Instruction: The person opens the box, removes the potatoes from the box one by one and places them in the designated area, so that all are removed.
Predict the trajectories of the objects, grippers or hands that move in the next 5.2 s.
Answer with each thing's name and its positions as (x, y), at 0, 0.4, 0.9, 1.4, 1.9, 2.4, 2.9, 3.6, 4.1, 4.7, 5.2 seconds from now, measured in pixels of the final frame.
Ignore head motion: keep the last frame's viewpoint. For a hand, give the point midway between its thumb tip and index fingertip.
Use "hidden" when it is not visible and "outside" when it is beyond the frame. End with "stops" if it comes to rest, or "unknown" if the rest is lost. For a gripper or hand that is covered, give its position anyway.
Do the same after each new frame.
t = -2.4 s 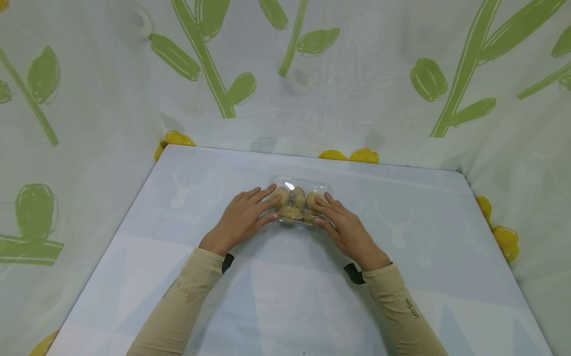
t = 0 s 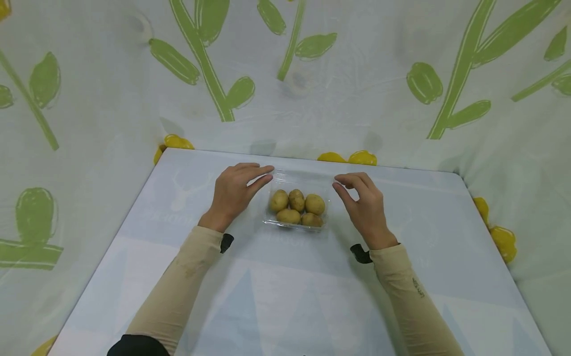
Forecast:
clear plastic box with hinged lid: (298, 199) (298, 195) (298, 192) (299, 190) stops
left hand: (269, 175) (269, 164) (268, 156) (271, 151) (270, 160) (270, 164) (270, 165) (271, 169) (268, 167) (264, 171) (270, 195)
right hand: (335, 184) (335, 170) (334, 161) (335, 155) (334, 159) (331, 166) (327, 175) (325, 178) (327, 177) (336, 176) (344, 177)

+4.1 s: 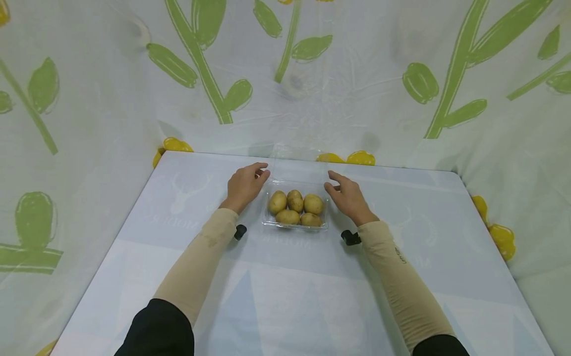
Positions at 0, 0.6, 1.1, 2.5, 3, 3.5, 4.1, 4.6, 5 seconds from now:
left hand: (266, 168) (262, 173) (268, 196) (270, 212) (269, 212) unknown
right hand: (325, 178) (334, 176) (342, 177) (308, 190) (292, 204) (284, 215) (279, 222) stops

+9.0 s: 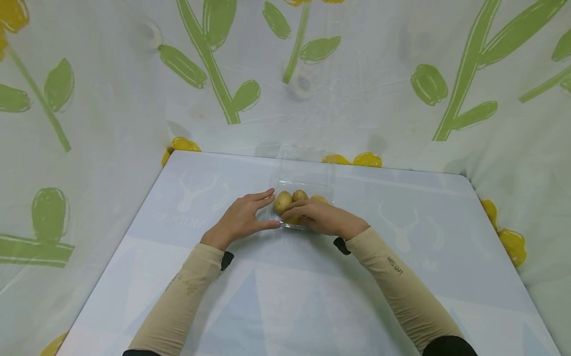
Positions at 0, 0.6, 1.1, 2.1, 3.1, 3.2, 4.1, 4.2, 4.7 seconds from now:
small yellow potato: (294, 218) (292, 215) (292, 215) (297, 211) (309, 202) (313, 201) (345, 186) (350, 185) (365, 188)
right hand: (290, 223) (287, 220) (291, 215) (295, 218) (311, 208) (314, 206) (346, 190) (350, 188) (365, 190)

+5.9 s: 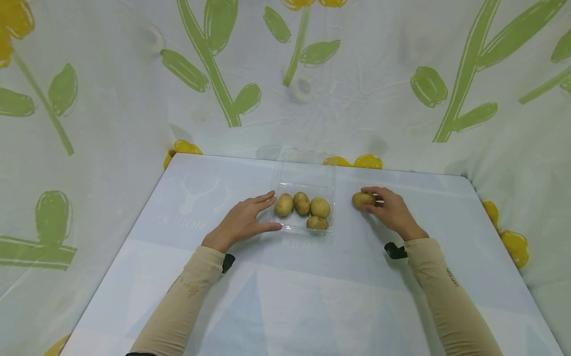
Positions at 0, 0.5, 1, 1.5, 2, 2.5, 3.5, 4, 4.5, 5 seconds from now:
right hand: (363, 201) (367, 198) (366, 198) (367, 198) (368, 195) (363, 187) (328, 184) (310, 194) (302, 197) (299, 200)

